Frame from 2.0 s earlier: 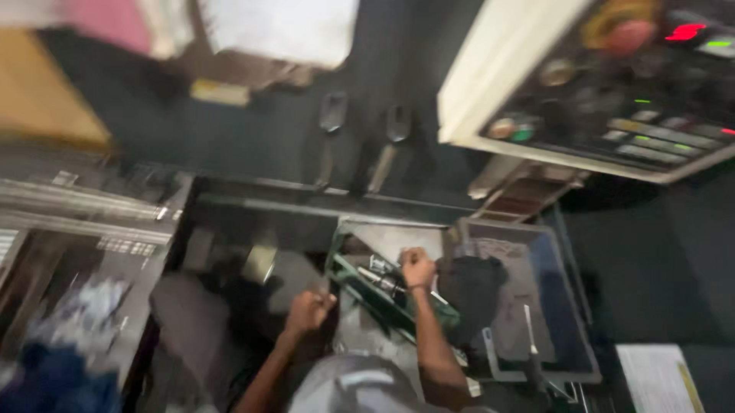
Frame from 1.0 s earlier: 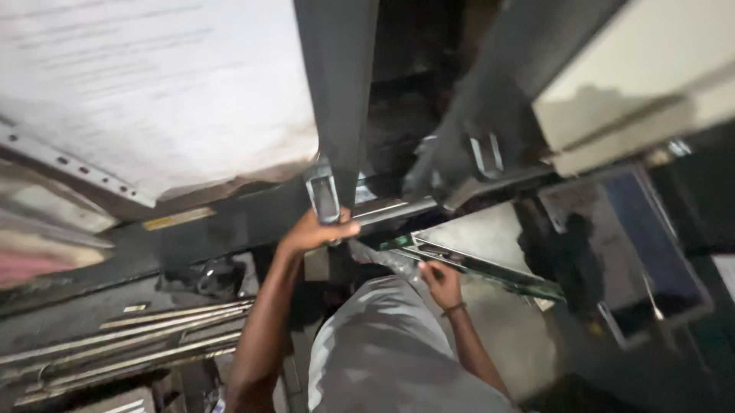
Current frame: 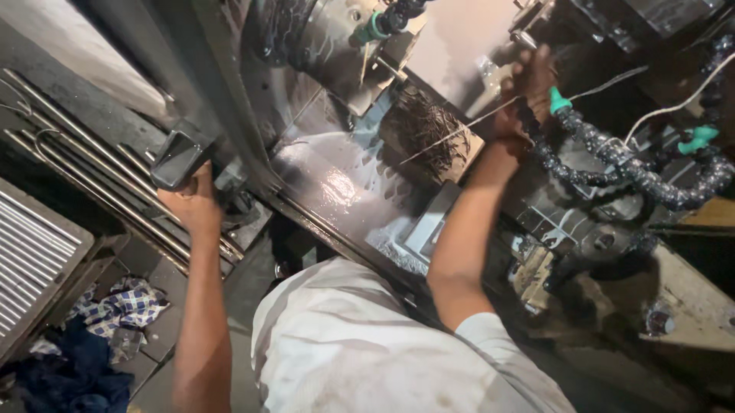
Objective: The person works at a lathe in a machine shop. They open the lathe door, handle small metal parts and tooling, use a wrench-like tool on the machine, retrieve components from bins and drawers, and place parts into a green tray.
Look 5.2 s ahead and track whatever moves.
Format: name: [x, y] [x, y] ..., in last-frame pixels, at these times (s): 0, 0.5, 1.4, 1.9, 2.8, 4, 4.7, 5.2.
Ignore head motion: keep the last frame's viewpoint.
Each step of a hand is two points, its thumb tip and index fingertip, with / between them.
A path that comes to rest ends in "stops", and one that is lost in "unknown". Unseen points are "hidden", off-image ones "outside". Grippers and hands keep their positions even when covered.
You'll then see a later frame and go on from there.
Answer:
dark sliding lathe door with papers on it: [109, 75] [145, 60] [267, 184] [267, 184] [183, 55] [96, 5] [76, 17] [72, 26]
short shiny metal sleeve: hidden hidden [361, 281] [177, 265] [229, 147] [222, 175] [216, 182] [216, 179]
long steel bar stock: [393, 69] [393, 69] hidden hidden hidden [391, 64] [402, 76] [404, 79]
left hand: [206, 162]/[194, 160] [211, 164]/[195, 156] [363, 294]/[360, 281] [199, 260]/[190, 256] [228, 144]/[230, 132] [209, 165]/[220, 155] [206, 168]/[216, 162] [199, 171]/[213, 156]
right hand: [548, 48]/[533, 50] [529, 103]/[518, 92] outside outside outside [410, 70]/[408, 65] [423, 95]/[412, 90] [417, 85]/[413, 72]

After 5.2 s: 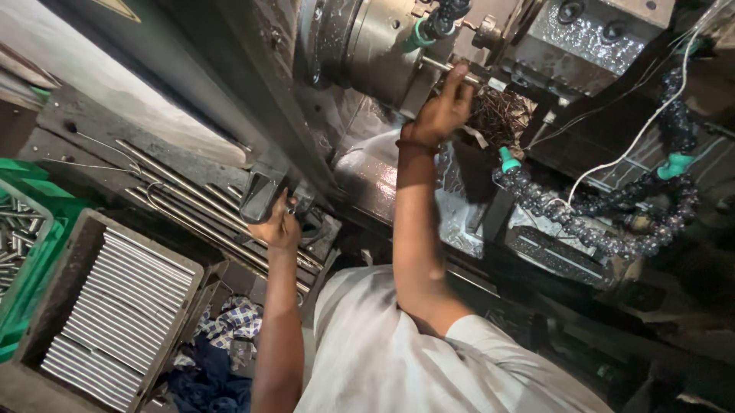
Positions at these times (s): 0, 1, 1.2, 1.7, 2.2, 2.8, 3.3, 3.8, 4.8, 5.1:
dark sliding lathe door with papers on it: [161, 103] [259, 112] [299, 117] [446, 151] [468, 186] [434, 301] hidden hidden hidden hidden
short shiny metal sleeve: [291, 205] [342, 215] [375, 233] [496, 313] [525, 299] [501, 284] [496, 337] outside outside outside
left hand: [275, 201]/[284, 186] [334, 218]/[340, 203] [369, 236]/[378, 221] [492, 308]/[509, 309] [523, 294]/[545, 291] [520, 281]/[525, 270] [516, 327]/[511, 323] unknown

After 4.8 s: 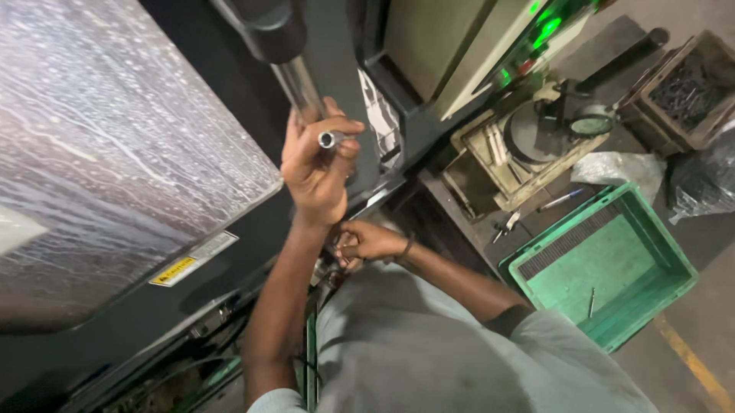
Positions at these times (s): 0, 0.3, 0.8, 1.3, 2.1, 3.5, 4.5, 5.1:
sliding lathe door with window and steel bar handle: [172, 172] [112, 221] [2, 290] outside [4, 331] [19, 357] [68, 327] [172, 216]
short shiny metal sleeve: [330, 140] [257, 215] [102, 272] [15, 357] [209, 153] outside [94, 292] [333, 148]
small dark metal pin: hidden hidden hidden [132, 29] hidden hidden hidden [458, 154]
small dark metal pin: [342, 243] [336, 263] [180, 37] [182, 32] [184, 24] hidden hidden hidden
left hand: [359, 141]/[355, 130] [293, 198]/[278, 185] [98, 275]/[67, 259] [7, 353]/outside [215, 155]/[193, 145] outside [116, 267]/[107, 266] [354, 146]/[351, 139]
right hand: [340, 254]/[336, 250] [354, 277]/[336, 279] [172, 37]/[176, 41] [108, 14]/[113, 17] [171, 22]/[181, 28] [149, 8]/[161, 9] unknown

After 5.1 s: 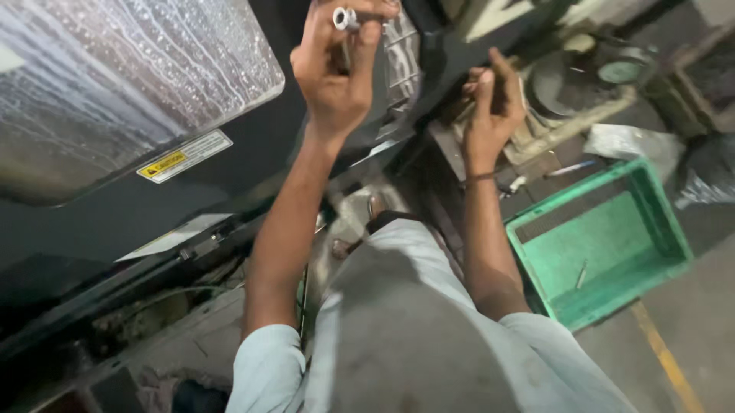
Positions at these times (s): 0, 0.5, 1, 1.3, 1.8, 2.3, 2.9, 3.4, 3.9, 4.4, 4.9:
sliding lathe door with window and steel bar handle: [172, 98] [208, 80] hidden hidden hidden hidden hidden hidden hidden hidden hidden
short shiny metal sleeve: [346, 19] [315, 152] [289, 263] [275, 321] outside outside outside outside outside outside outside
thin file with dark handle: [244, 406] [244, 406] [244, 406] [244, 406] [244, 406] [240, 385] outside outside outside outside outside
left hand: [367, 21]/[365, 12] outside unknown
right hand: [478, 77]/[484, 56] [510, 38]/[535, 7] [485, 22]/outside [413, 114]/[409, 100] [273, 400]/[239, 372] [278, 367]/[266, 352] outside outside outside outside outside

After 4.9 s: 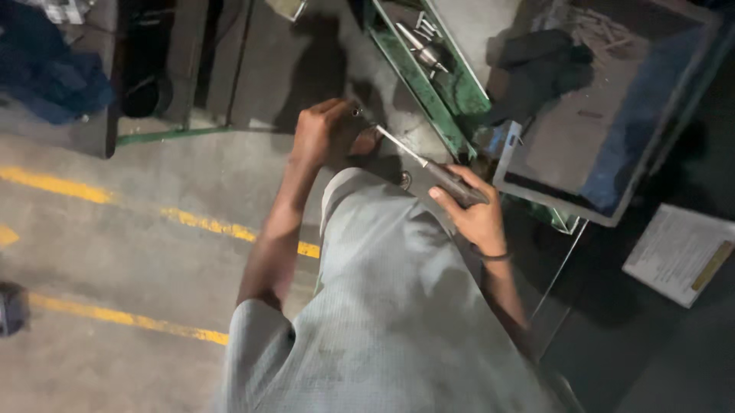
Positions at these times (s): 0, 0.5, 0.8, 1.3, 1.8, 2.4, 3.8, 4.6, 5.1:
short shiny metal sleeve: [355, 112] hidden hidden hidden hidden hidden [428, 197] [430, 394] [397, 391]
thin file with dark handle: [430, 165] [426, 149] [414, 147] [433, 163] [432, 161] [431, 161] [510, 177] hidden hidden
slim metal plug gauge: hidden hidden outside outside outside hidden hidden [333, 388] [337, 384]
left hand: [353, 123]/[354, 108] [334, 154]/[334, 129] [331, 185]/[323, 172] [343, 176]/[341, 161] [345, 170]/[345, 153] [344, 172]/[342, 157] [420, 208]/[427, 196] [424, 394]/[421, 392] [397, 393]/[391, 387]
right hand: [432, 193]/[446, 170] [435, 165]/[438, 167] [428, 168]/[431, 172] [447, 180]/[451, 190] [442, 182]/[447, 191] [441, 183]/[444, 188] [496, 312]/[522, 326] [337, 376]/[327, 382] [368, 367]/[357, 364]

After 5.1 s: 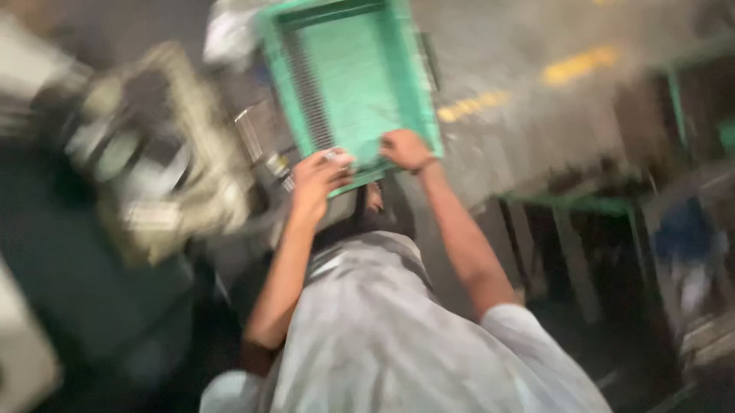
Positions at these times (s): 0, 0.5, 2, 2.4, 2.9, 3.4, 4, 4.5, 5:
short shiny metal sleeve: [334, 156] [327, 125] [282, 115] [304, 152] [265, 186] [286, 260] hidden hidden hidden
small dark metal pin: [380, 150] [386, 136] [370, 141] [344, 143] [265, 164] [163, 149] [153, 150] [150, 150] [186, 152]
left hand: [339, 158]/[340, 152] [331, 114]/[331, 112] [288, 110]/[288, 104] [314, 149]/[308, 140] [276, 187]/[236, 169] [283, 247]/[270, 244] [307, 268]/[296, 276] [309, 267]/[307, 277] [314, 260]/[312, 267]
right hand: [372, 153]/[379, 144] [375, 150]/[382, 148] [365, 152]/[368, 153] [332, 164]/[330, 143] [273, 170]/[263, 157] [173, 157]/[172, 145] [168, 154]/[167, 145] [169, 149]/[170, 141] [207, 151]/[201, 140]

